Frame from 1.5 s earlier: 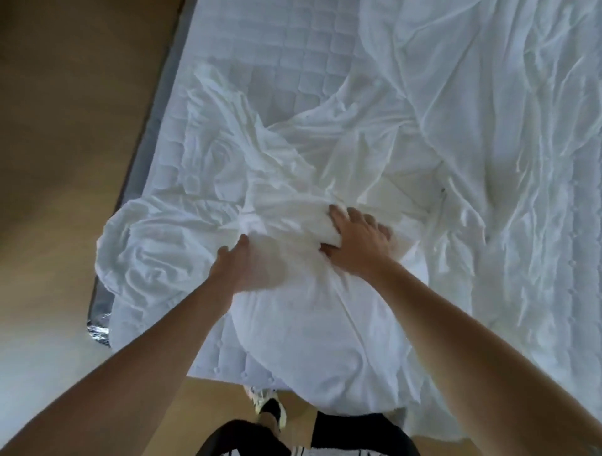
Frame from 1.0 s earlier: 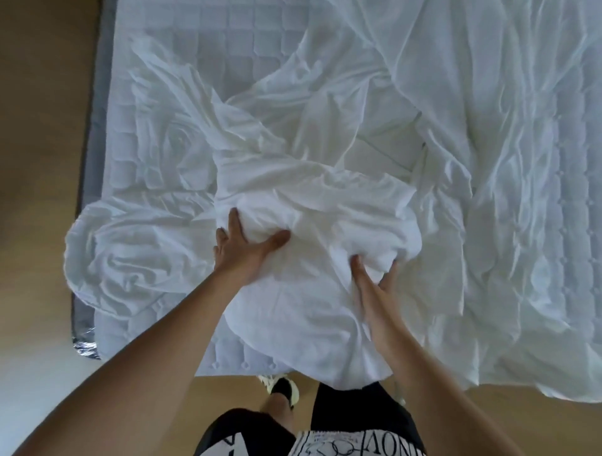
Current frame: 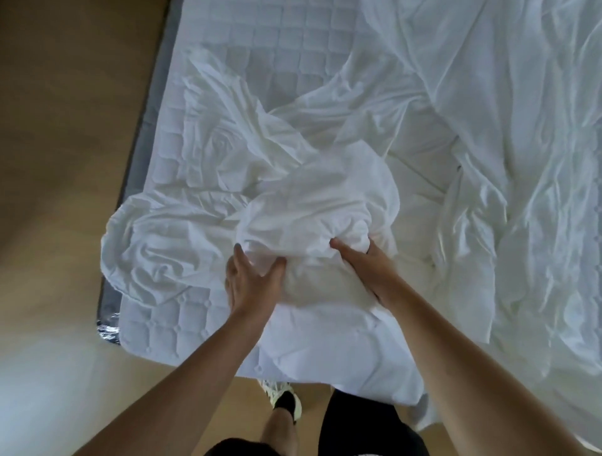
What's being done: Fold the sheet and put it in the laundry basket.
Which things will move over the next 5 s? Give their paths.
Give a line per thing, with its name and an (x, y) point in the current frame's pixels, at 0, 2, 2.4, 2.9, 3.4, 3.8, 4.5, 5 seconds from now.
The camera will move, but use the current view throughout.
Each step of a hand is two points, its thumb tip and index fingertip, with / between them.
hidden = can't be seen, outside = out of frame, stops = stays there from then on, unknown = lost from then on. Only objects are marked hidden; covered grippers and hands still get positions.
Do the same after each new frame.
white sheet: (325, 268) (264, 327) (241, 300) (248, 302) (224, 312) (199, 322) (206, 337) (223, 358)
left hand: (287, 255)/(243, 242) (261, 252)/(252, 250) (239, 243)/(239, 241) (248, 262)/(254, 245) (218, 285)/(230, 273) (168, 303)/(181, 284) (163, 251)/(184, 253) (250, 344)/(262, 283)
right hand: (326, 237)/(338, 238) (232, 372)/(296, 339) (245, 290)/(268, 275) (247, 290)/(278, 266) (230, 234)/(269, 225) (186, 276)/(215, 248) (236, 322)/(229, 301) (242, 334)/(258, 308)

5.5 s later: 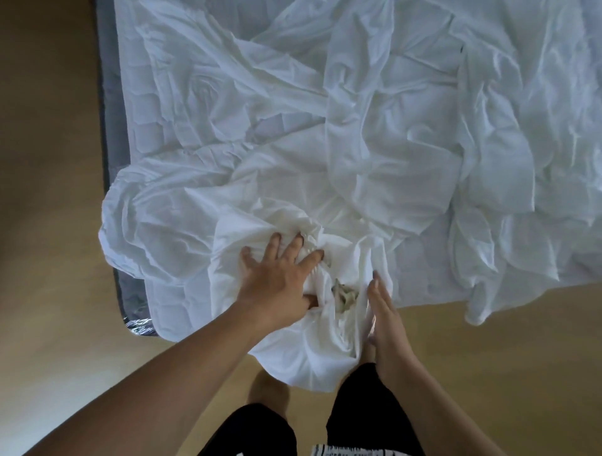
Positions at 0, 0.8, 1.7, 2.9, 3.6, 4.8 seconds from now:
white sheet: (306, 301) (274, 309) (271, 317) hidden hidden hidden
left hand: (320, 295)/(320, 243) (250, 272)/(234, 244) (257, 270)/(212, 246) unknown
right hand: (363, 276)/(359, 272) (264, 264)/(316, 251) (301, 306)/(328, 290) unknown

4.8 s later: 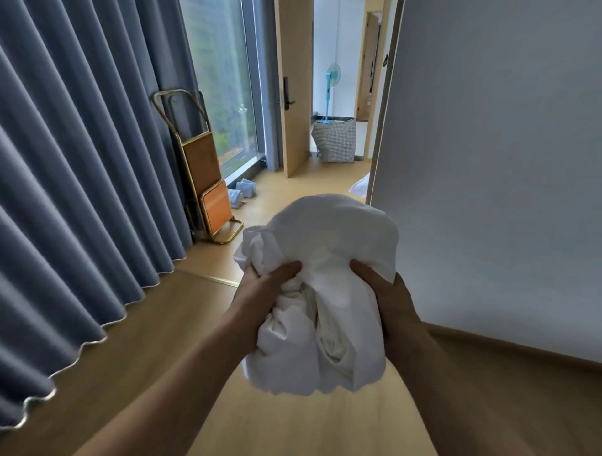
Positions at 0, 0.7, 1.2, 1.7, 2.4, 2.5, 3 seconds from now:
white sheet: (320, 291) (272, 168) (277, 150) (287, 136) (301, 120) (303, 120) (308, 107)
left hand: (302, 263)/(284, 250) (263, 146)/(256, 145) (270, 137)/(267, 137) (283, 125)/(281, 128) (299, 112)/(300, 114) (301, 113)/(302, 115) (307, 101)/(306, 103)
right hand: (353, 262)/(363, 258) (288, 147)/(297, 155) (288, 134)/(296, 142) (296, 124)/(303, 131) (309, 110)/(315, 115) (311, 112)/(317, 116) (314, 100)/(319, 104)

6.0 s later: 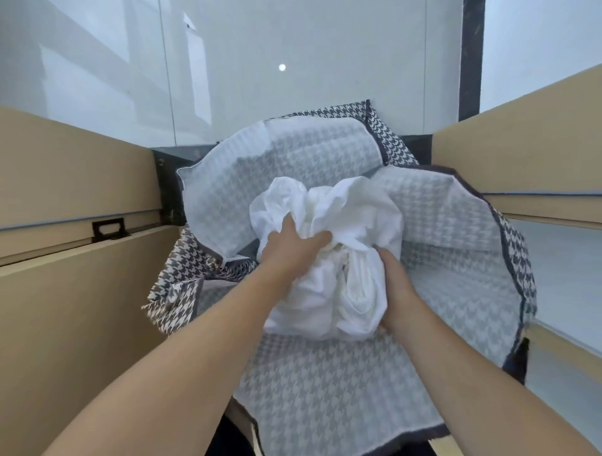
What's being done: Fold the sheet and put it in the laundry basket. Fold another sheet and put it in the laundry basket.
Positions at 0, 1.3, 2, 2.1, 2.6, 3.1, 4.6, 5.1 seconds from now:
houndstooth laundry bag: (348, 282) (316, 268) (378, 304) (389, 321) (429, 360) outside hidden hidden
left hand: (329, 232)/(291, 213) (229, 258)/(216, 258) outside outside (183, 353)/(118, 265) outside/(150, 316) outside outside
right hand: (367, 247)/(351, 257) (421, 255)/(426, 276) outside outside outside outside outside outside

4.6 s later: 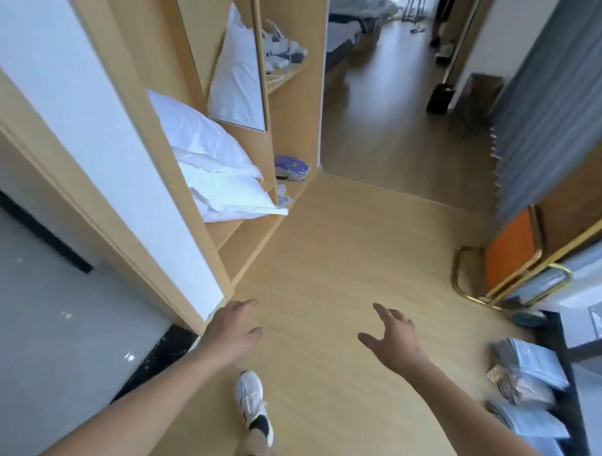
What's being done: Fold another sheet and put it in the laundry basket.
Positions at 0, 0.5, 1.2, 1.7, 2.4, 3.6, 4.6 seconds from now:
left hand: (262, 327)/(255, 300) (323, 210)/(323, 200) (368, 130)/(364, 126) (389, 91)/(387, 90) (395, 61)/(391, 60) (375, 30)/(370, 31) (345, 12)/(340, 14)
right hand: (360, 332)/(376, 302) (391, 233)/(414, 225) (424, 150)/(437, 150) (430, 101)/(441, 101) (427, 65)/(433, 66) (395, 32)/(398, 32) (364, 13)/(365, 13)

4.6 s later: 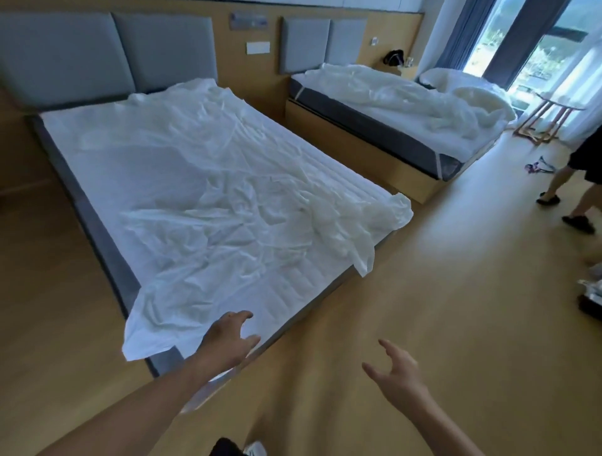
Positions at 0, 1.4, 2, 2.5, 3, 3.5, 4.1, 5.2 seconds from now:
crumpled white sheet: (277, 212) (288, 220) (297, 205) (296, 198) (284, 197) (287, 185) (274, 179) (260, 182)
left hand: (259, 335)/(250, 313) (293, 223)/(283, 224) (301, 194)/(303, 196) (308, 201)/(310, 206) (289, 206)/(293, 226) (318, 198)/(308, 202) (271, 166)/(264, 186) (290, 218)/(289, 222)
right hand: (361, 367)/(378, 343) (323, 213)/(328, 213) (306, 220)/(309, 226) (319, 244)/(328, 218) (307, 236)/(307, 237) (334, 207)/(339, 237) (292, 189)/(288, 185) (267, 188)/(264, 206)

